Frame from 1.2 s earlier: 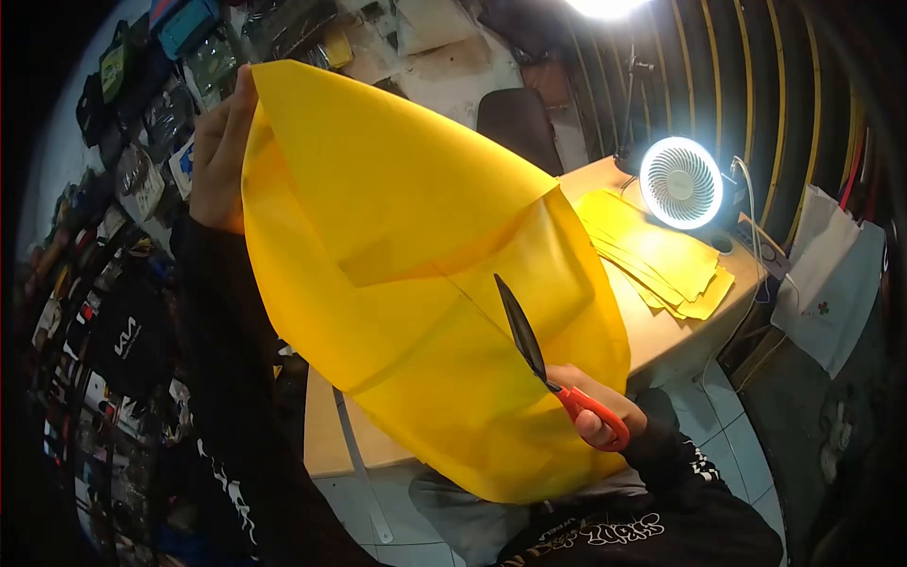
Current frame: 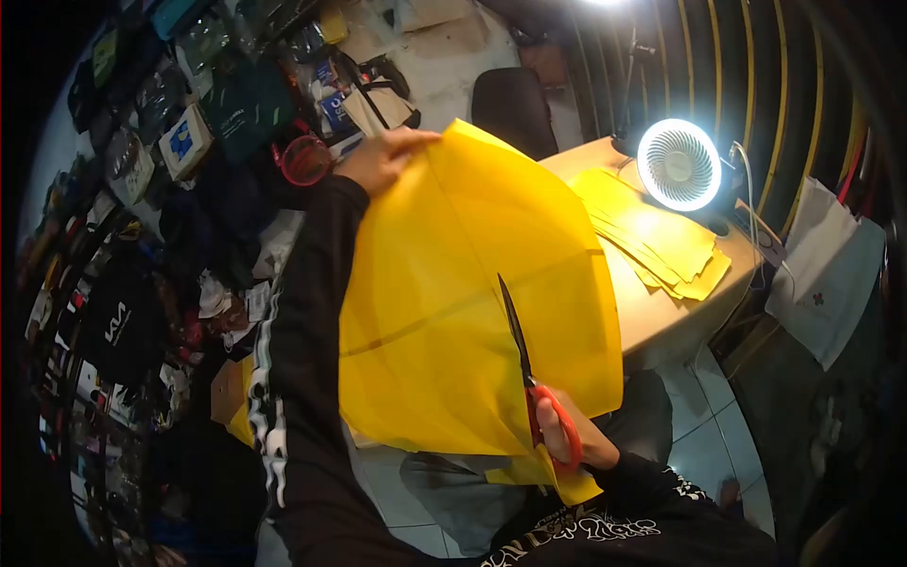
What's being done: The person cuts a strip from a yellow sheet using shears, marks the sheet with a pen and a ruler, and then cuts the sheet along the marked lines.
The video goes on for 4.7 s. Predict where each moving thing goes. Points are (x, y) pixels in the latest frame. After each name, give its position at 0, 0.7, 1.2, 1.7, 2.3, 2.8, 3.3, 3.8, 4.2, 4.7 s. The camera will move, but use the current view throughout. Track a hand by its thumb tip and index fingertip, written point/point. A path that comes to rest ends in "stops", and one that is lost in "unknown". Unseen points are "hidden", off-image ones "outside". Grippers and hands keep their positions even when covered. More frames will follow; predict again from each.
large yellow sheet: (479, 305) (515, 341) (496, 354) (489, 384) (494, 360) (512, 357) (511, 355) (510, 352) (503, 359) (503, 362)
orange-handled shears: (530, 383) (552, 347) (553, 360) (553, 376) (559, 377) (572, 394) stops
left hand: (414, 154)/(436, 137) (564, 438)/(532, 394) (543, 439)/(543, 403) (547, 450)/(548, 435) (535, 415)/(529, 386) (530, 367)/(523, 341) unknown
right hand: (534, 400)/(526, 410) (555, 346)/(547, 385) (562, 353)/(552, 393) (556, 374)/(553, 410) (558, 383)/(562, 411) (579, 401)/(579, 426) (574, 414)/(577, 420) (579, 415)/(570, 425) (581, 401)/(575, 427) (581, 400)/(573, 431)

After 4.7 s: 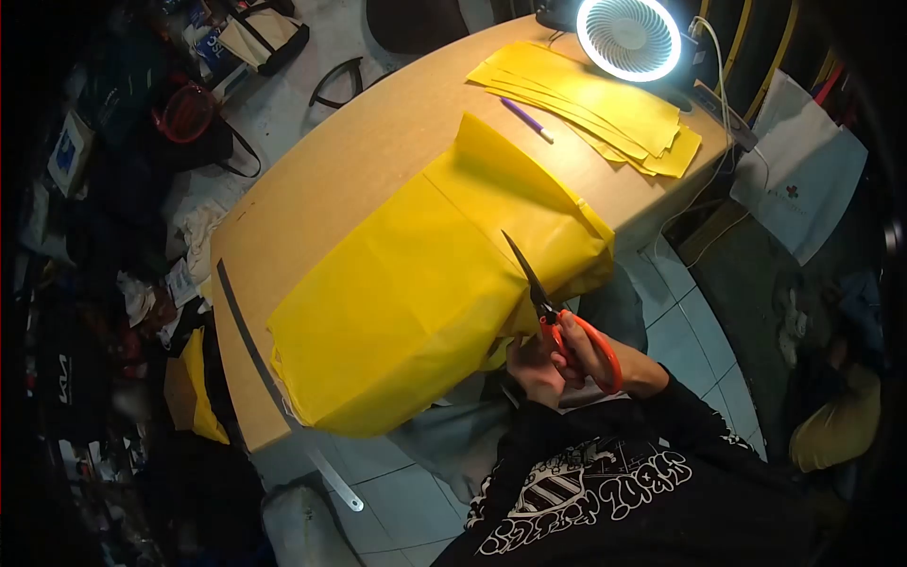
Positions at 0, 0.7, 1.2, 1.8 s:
large yellow sheet: (442, 276) (437, 294) (417, 276) (429, 294)
orange-handled shears: (546, 310) (536, 320) (499, 284) (524, 301)
left hand: (514, 337)/(534, 321) (476, 397)/(486, 372) (407, 334)/(416, 314) (474, 378)/(482, 363)
right hand: (562, 316)/(557, 357) (542, 343)/(543, 358) (509, 281)/(498, 334) (525, 314)/(516, 338)

